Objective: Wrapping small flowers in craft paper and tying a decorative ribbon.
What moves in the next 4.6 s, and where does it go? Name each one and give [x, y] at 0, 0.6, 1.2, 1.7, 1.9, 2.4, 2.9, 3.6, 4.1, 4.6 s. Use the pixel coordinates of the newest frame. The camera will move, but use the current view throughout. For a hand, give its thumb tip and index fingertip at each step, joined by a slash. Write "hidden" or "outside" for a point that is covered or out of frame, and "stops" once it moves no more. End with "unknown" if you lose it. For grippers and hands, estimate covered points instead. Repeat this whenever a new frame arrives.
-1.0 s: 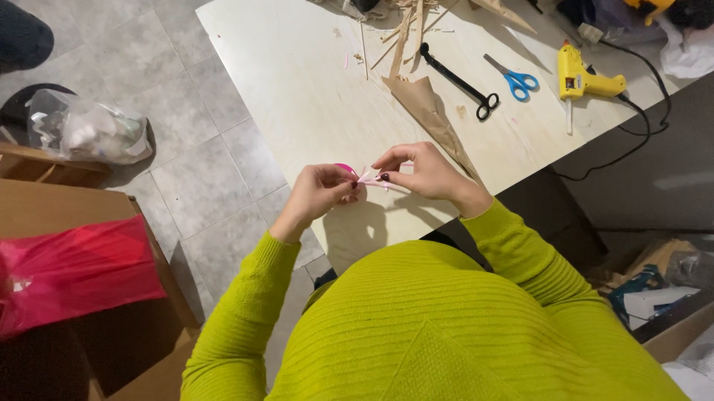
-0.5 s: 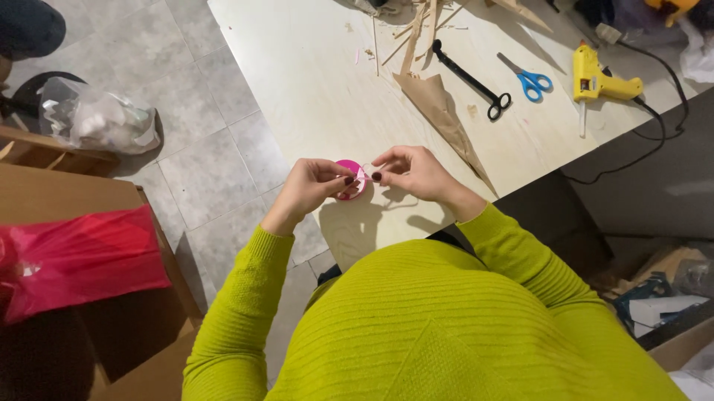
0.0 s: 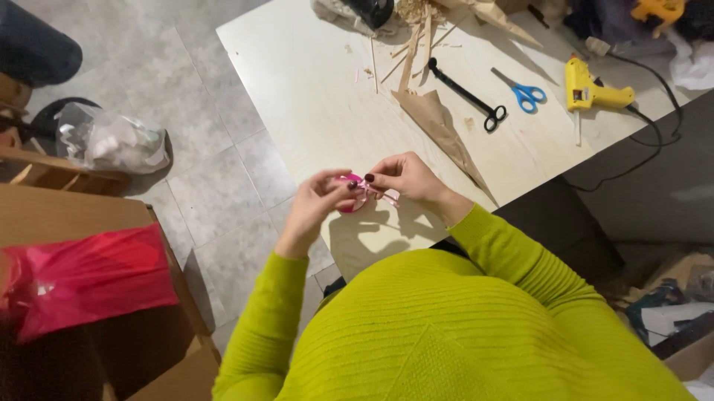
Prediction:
thin pink ribbon bow: [365, 186] [366, 179] [364, 176] [364, 175] [363, 175] [357, 173] [355, 173] stops
black long wick-trimmer scissors: [469, 97] [469, 97] [469, 97] [467, 90] [479, 88] [434, 216] [425, 204] [422, 202] [419, 203] [429, 189]
left hand: [350, 187]/[352, 175] [358, 178]/[363, 175] [355, 172]/[358, 174] [357, 172]/[360, 172] [356, 173]/[357, 173] [354, 175]/[356, 173] [350, 172]/[354, 171] stops
right hand: [371, 180]/[366, 182] [393, 193]/[383, 175] [501, 122]/[502, 100] [491, 124]/[493, 105] [501, 116]/[501, 104] [467, 234]/[455, 231] [458, 223]/[447, 226] [456, 224]/[445, 222] [455, 221]/[447, 223] [456, 216]/[450, 211]

